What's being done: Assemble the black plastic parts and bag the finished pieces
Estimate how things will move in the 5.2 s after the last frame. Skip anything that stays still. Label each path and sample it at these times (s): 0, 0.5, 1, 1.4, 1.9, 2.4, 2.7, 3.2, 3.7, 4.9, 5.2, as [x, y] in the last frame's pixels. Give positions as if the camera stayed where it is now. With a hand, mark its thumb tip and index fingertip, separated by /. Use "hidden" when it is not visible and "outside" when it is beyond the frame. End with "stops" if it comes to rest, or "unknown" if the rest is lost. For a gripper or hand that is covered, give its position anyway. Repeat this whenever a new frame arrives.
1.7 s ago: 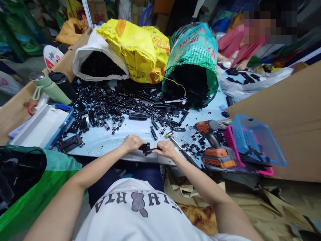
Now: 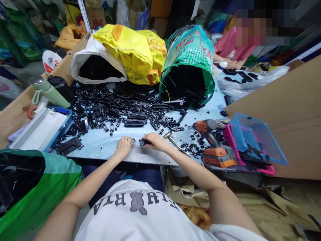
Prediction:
black plastic channel housing: [146, 142] [144, 140] [143, 143] [145, 147] [144, 147] [136, 140] [135, 145] [136, 144] [134, 144] stops
short black plastic link: [132, 141] [133, 142] [135, 145] [127, 141] [133, 140] [131, 138] [127, 153] [128, 157] [127, 157] [128, 153] [128, 153]
long black plastic arm: hidden hidden hidden hidden hidden hidden hidden [171, 118] [146, 151] [144, 148] [149, 149]
left hand: [134, 143]/[132, 140] [133, 144]/[135, 140] [133, 147]/[135, 140] [127, 143]/[128, 137] [135, 143]/[137, 136] [128, 139]/[128, 134] [125, 146]/[122, 141] [135, 146]/[136, 143] [141, 148]/[143, 143] [121, 121]/[120, 119] [120, 124]/[120, 123]
right hand: [144, 146]/[142, 139] [144, 141]/[142, 135] [144, 148]/[140, 138] [142, 145]/[145, 135] [138, 141]/[133, 134] [136, 138]/[134, 129] [177, 113]/[186, 108] [168, 123]/[171, 122] [147, 154]/[149, 151] [147, 151]/[148, 148] [161, 134]/[161, 132]

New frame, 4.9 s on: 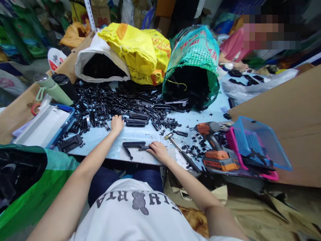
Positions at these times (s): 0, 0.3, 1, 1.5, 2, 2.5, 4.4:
long black plastic arm: [145, 148] [150, 149] [150, 149] [149, 150] [149, 149] [153, 149] hidden
left hand: [122, 120]/[121, 119] [121, 124]/[122, 122] [125, 145]/[126, 141] [134, 148]/[135, 140] [143, 154]/[142, 144] [129, 152]/[128, 153] [160, 163]/[161, 144]
right hand: [147, 151]/[149, 148] [162, 134]/[163, 132] [143, 142]/[147, 141] [144, 150]/[143, 144] [146, 152]/[143, 144] [125, 151]/[121, 144] unknown

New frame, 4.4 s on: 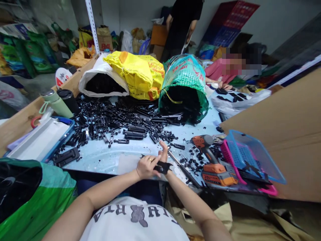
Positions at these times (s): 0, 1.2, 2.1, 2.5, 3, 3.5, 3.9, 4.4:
black plastic channel housing: hidden [145, 151] [142, 154] [138, 152] [143, 161] [141, 156] [142, 158] [139, 147]
short black plastic link: hidden hidden [123, 155] [122, 154] [122, 145] [128, 145] [130, 152] [132, 146]
left hand: [159, 178]/[159, 158] [110, 138]/[112, 138] [123, 158]/[123, 155] [125, 156]/[124, 152] [124, 147]/[123, 145] [130, 146]/[130, 144] [134, 152]/[135, 146] [131, 151]/[134, 142]

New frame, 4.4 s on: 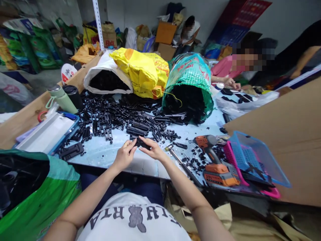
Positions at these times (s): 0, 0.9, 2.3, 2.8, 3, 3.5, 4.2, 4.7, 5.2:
black plastic channel housing: [143, 144] [135, 139] [133, 157] [133, 157] [133, 157] [133, 157] [134, 157] [138, 156] [133, 155]
short black plastic link: [135, 143] [129, 137] [125, 167] [125, 167] [125, 167] [125, 166] [126, 167] stops
long black plastic arm: hidden hidden hidden hidden hidden hidden [143, 153] [153, 157] [147, 164]
left hand: [135, 147]/[138, 139] [131, 138]/[134, 131] [125, 157]/[121, 153] [125, 158]/[123, 153] [126, 159]/[123, 153] [125, 159]/[123, 154] [131, 150]/[131, 150] [138, 158]/[140, 152] [138, 156]/[141, 152]
right hand: [140, 150]/[138, 137] [134, 143]/[138, 130] [172, 116]/[171, 111] [164, 122]/[164, 119] [169, 119]/[168, 115] [175, 115]/[174, 114] [146, 152]/[144, 158] [156, 162]/[157, 159] [150, 167]/[152, 163]

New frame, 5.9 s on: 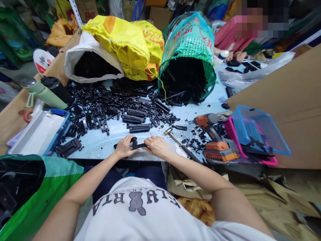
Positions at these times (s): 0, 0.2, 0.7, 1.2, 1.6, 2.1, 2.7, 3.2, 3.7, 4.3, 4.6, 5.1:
black plastic channel housing: [126, 145] [126, 145] [129, 145] [132, 143] [132, 143] [132, 143] [132, 143] [132, 143] [132, 143] [125, 147] [123, 147] [127, 152]
short black plastic link: hidden hidden hidden [128, 155] [125, 153] [125, 153] [125, 153] [125, 153] [126, 154] [124, 151] stops
long black plastic arm: [140, 146] [140, 146] [146, 147] [150, 146] stops
left hand: [139, 150]/[135, 137] [139, 150]/[136, 140] [143, 151]/[141, 142] [148, 140]/[146, 133] [159, 112]/[158, 110] [143, 102]/[145, 101] [146, 100]/[146, 100] [118, 142]/[118, 144] [119, 144]/[122, 142] [126, 152]/[122, 153] [127, 149]/[124, 151] [136, 144]/[133, 136]
right hand: [143, 148]/[146, 146] [143, 147]/[146, 145] [147, 149]/[151, 145] [164, 121]/[164, 120] [166, 124]/[166, 123] [164, 124]/[163, 124] [161, 131]/[161, 131] [150, 132]/[150, 132] [141, 143]/[138, 142] [126, 147]/[118, 143] [127, 146]/[119, 140] [135, 115]/[133, 114]

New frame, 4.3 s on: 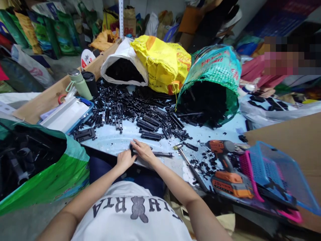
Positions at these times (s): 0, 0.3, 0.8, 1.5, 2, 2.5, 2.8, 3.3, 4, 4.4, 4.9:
black plastic channel housing: [138, 148] [137, 147] [151, 149] [151, 149] [151, 149] [151, 149] [151, 149] [151, 149] [146, 148] [152, 147] [152, 155]
short black plastic link: [132, 153] [134, 150] [137, 151] [149, 155] [149, 155] hidden hidden hidden hidden hidden hidden
long black plastic arm: [161, 154] [161, 154] [161, 154] [161, 154] [161, 154] hidden hidden hidden [155, 155] [157, 153] [158, 159]
left hand: [135, 154]/[130, 153] [136, 151]/[133, 152] [148, 148]/[147, 140] [194, 172]/[202, 155] [176, 144]/[180, 128] [181, 156]/[186, 140] [187, 169]/[197, 155] [166, 161]/[173, 154] [143, 154]/[147, 148] [147, 152]/[148, 145] [149, 150]/[142, 151]
right hand: [136, 149]/[130, 142] [137, 148]/[131, 140] [154, 121]/[152, 120] [136, 114]/[136, 115] [138, 105]/[137, 108] [133, 105]/[133, 107] [134, 106]/[135, 109] [133, 119]/[134, 122] [152, 158]/[151, 149] [155, 157]/[162, 155] [156, 162]/[164, 160]

